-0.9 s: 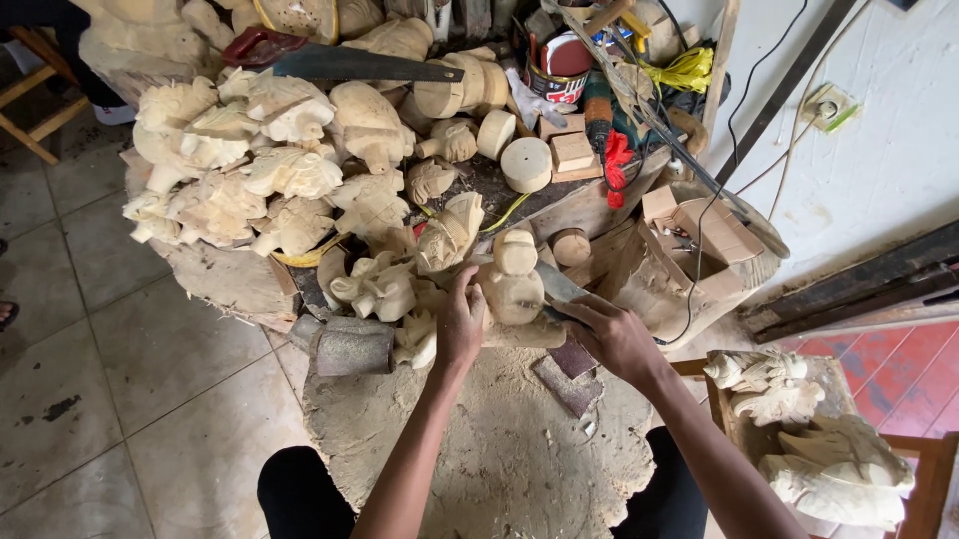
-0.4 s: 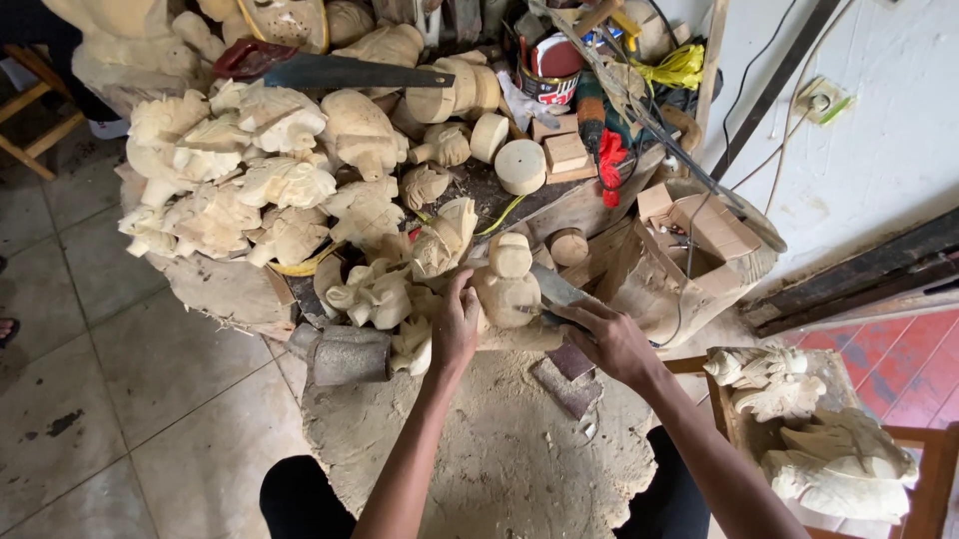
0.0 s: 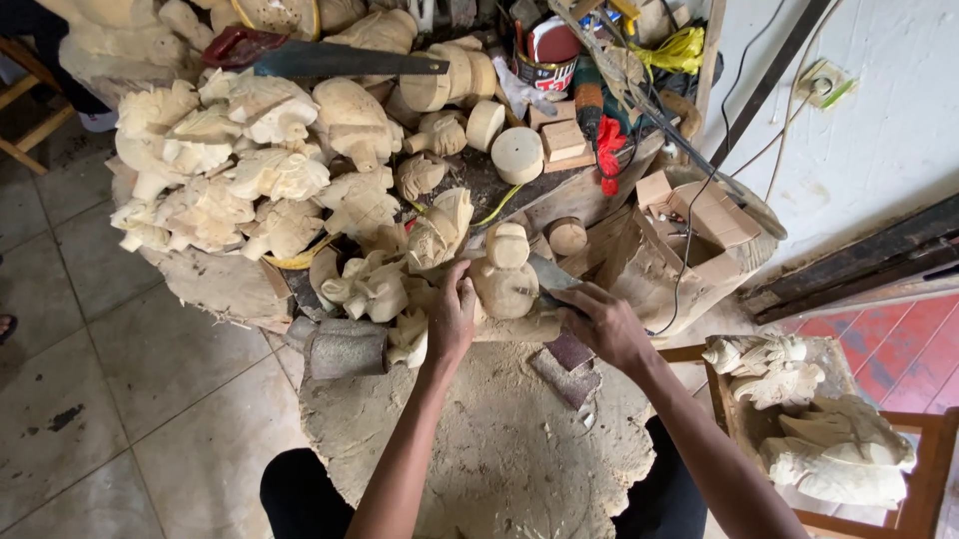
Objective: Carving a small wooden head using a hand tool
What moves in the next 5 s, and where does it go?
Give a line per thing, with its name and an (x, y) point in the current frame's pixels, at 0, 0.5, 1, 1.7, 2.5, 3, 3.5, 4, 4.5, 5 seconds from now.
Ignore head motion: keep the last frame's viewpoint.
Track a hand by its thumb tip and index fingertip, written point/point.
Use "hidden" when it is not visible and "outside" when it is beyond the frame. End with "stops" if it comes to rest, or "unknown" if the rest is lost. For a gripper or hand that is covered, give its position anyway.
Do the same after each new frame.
left hand: (467, 280)/(468, 260) (471, 284)/(472, 262) (482, 285)/(480, 260) (485, 287)/(483, 263) (481, 288)/(478, 263) (478, 293)/(476, 266) (471, 292)/(470, 267) stops
right hand: (564, 312)/(551, 297) (566, 310)/(556, 297) (555, 302)/(551, 288) (552, 299)/(547, 289) (557, 297)/(552, 282) (553, 286)/(550, 274) (552, 287)/(550, 277) (558, 283)/(555, 271) (552, 285)/(548, 273) (558, 282)/(551, 264)

